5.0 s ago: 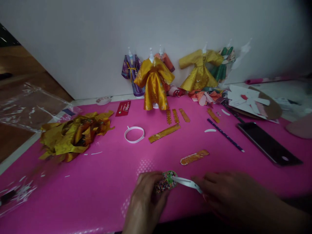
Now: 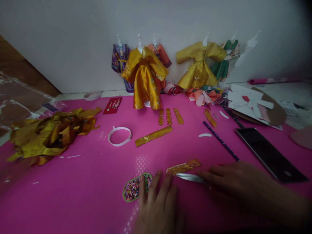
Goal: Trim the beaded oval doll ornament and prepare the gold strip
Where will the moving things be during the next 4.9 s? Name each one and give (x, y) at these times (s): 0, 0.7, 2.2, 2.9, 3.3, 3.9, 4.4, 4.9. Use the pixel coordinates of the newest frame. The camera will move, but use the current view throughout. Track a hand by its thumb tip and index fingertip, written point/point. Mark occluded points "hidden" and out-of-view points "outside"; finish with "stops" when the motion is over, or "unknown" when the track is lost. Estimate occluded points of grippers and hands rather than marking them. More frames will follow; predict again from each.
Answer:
red-handled scissors: hidden (200, 180) (200, 180) (200, 180) (201, 180) (207, 182) (212, 180) (212, 179)
left hand: (170, 201)/(176, 187) (170, 201)/(176, 188) (172, 202)/(176, 188) (176, 202)/(176, 188) (174, 201)/(177, 187) (172, 202)/(177, 190) (154, 221)/(166, 222) (132, 200)/(137, 190)

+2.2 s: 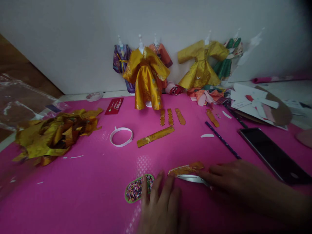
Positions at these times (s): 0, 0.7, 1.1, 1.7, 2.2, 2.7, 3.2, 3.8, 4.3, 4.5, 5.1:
oval tray of colorful beads: (139, 189) (139, 189) (139, 189) (139, 189) (139, 190) (142, 185) (147, 205) (157, 209) (156, 206) stops
red-handled scissors: (203, 181) (203, 182) (204, 182) (209, 184) (215, 181) stops
left hand: (174, 203)/(178, 190) (178, 204)/(179, 190) (176, 203)/(179, 188) (174, 203)/(179, 191) (157, 223)/(169, 225) (134, 201)/(139, 191) (138, 222)/(140, 216) (146, 222)/(152, 214) (149, 219)/(157, 211) stops
right hand: (215, 183)/(195, 177) (216, 182)/(195, 176) (217, 186)/(199, 180) (213, 191)/(201, 173) (218, 189)/(209, 172) stops

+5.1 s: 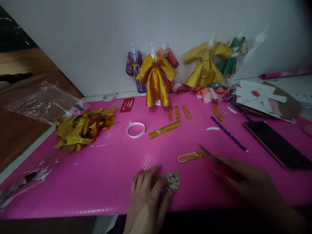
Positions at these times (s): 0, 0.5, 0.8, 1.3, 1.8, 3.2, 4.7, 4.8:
red-handled scissors: (220, 164) (220, 165) (220, 165) (217, 168) (193, 193) (188, 190) stops
left hand: (165, 189)/(169, 182) (164, 188)/(169, 182) (164, 186)/(169, 183) (163, 184)/(162, 177) stops
right hand: (221, 170)/(215, 157) (221, 169)/(214, 157) (221, 168)/(213, 156) (218, 174)/(209, 161) (206, 201)/(192, 197) (203, 196)/(189, 192) (202, 194)/(191, 192) (203, 193)/(190, 192)

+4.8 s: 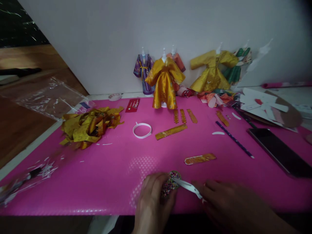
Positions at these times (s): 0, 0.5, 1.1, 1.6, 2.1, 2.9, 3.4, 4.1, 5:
oval tray of colorful beads: (170, 183) (168, 179) (165, 171) (161, 172) stops
red-handled scissors: (196, 192) (210, 179) (217, 173) (216, 174) (215, 173) (215, 174) (215, 174) (215, 173) (221, 171)
left hand: (170, 185)/(171, 177) (167, 183)/(167, 175) (164, 181)/(167, 174) (191, 183)/(196, 176) (192, 185)/(194, 174) (194, 184)/(194, 173) (193, 183)/(195, 172) (194, 184)/(195, 173) (189, 184)/(195, 178)
right hand: (212, 196)/(199, 194) (224, 191)/(208, 181) (227, 182)/(214, 175) (227, 181)/(215, 175) (228, 182)/(218, 179) (227, 181)/(215, 177) (227, 181)/(215, 176) (226, 180)/(215, 175) (226, 179)/(214, 165)

